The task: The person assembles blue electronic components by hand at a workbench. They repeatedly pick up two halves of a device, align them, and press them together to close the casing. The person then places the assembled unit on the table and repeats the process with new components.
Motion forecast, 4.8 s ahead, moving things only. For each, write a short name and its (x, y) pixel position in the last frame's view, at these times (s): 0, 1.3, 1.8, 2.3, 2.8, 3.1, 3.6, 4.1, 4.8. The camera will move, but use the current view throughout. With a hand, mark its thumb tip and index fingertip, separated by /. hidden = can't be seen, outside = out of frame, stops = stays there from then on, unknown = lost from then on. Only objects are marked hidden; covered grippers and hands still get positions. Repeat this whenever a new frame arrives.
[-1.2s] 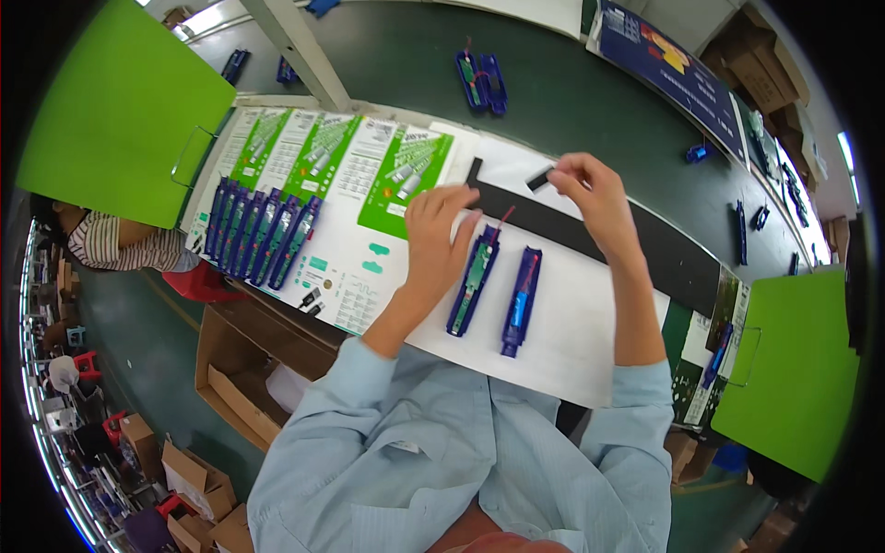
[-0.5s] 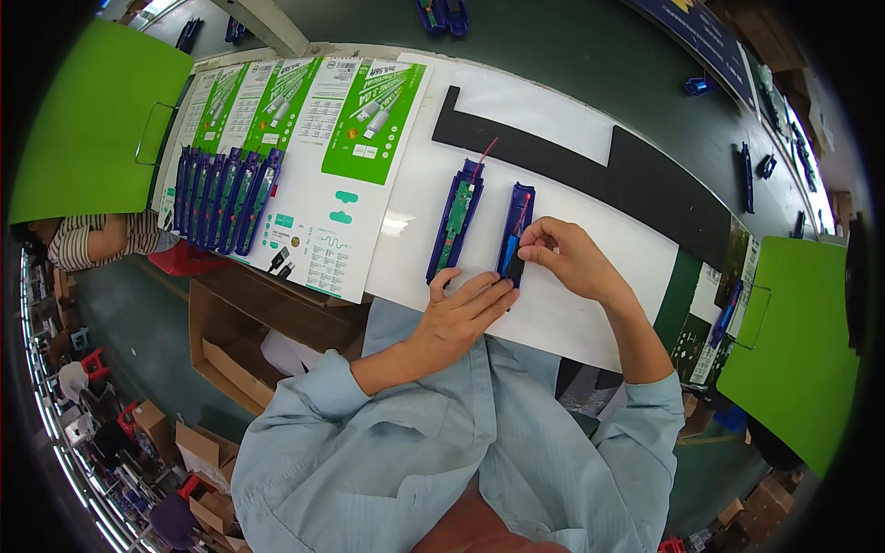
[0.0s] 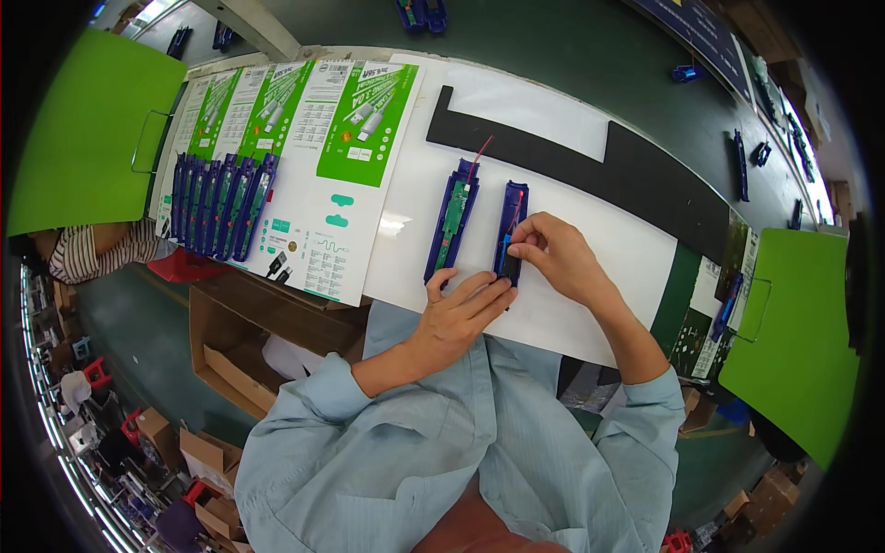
blue casing half with circuit board: (452, 221) (452, 221) (452, 221) (457, 227) (465, 229) (463, 232) (462, 236) (459, 236) (449, 228)
blue casing half with battery: (510, 235) (502, 264) (497, 267) (480, 255) (467, 261) (464, 261) (468, 263) (465, 261) (460, 256)
left hand: (486, 311)/(508, 292) (480, 235)/(481, 224) (478, 253)/(476, 243) (448, 259)/(450, 245) (452, 268)/(457, 253) (448, 278)/(463, 260) (453, 316)/(451, 290) (454, 320)/(453, 292) (455, 323)/(452, 292)
right hand: (517, 246)/(523, 238) (495, 242)/(498, 236) (490, 250)/(491, 245) (468, 245)/(467, 237) (466, 239)/(468, 235) (465, 239)/(469, 236) (470, 259)/(471, 254) (469, 256)/(472, 252) (463, 263)/(462, 261)

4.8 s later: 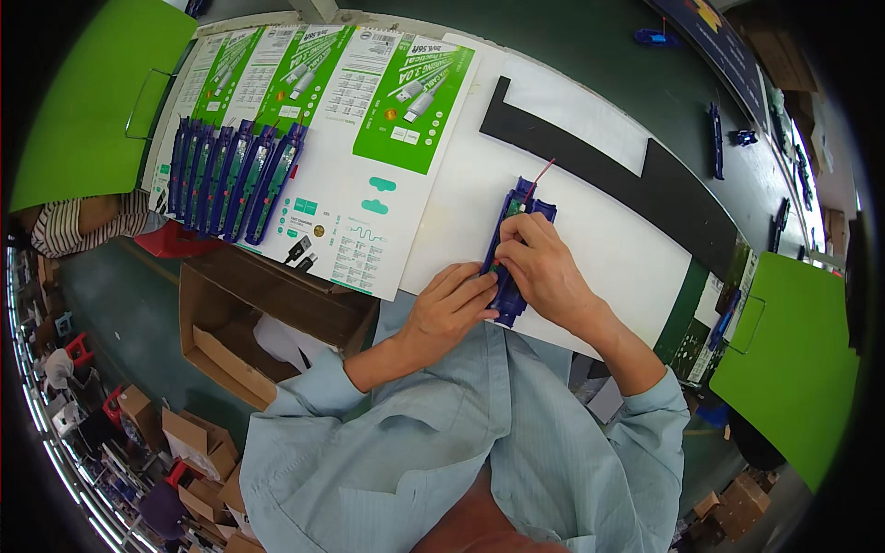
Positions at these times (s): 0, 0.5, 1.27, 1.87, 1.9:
small black foam pad: hidden (556, 254) (615, 19) stops
blue casing half with circuit board: (506, 232) (543, 220) outside stops
blue casing half with battery: (521, 267) (566, 246) (615, 15) stops
blue casing half with battery: (653, 37) (653, 37) (655, 39) (679, 276) (662, 280)
blue casing half with circuit board: (716, 141) (716, 141) (716, 141) (701, 128) (696, 129)
left hand: (491, 318)/(494, 289) (499, 305)/(506, 284) (582, 161)/(602, 137) (676, 161)/(684, 157) (665, 170)/(674, 165)
right hand: (508, 263)/(508, 262) (532, 274)/(537, 217) (626, 43)/(640, 30) (645, 308)/(661, 313) (624, 314)/(640, 320)

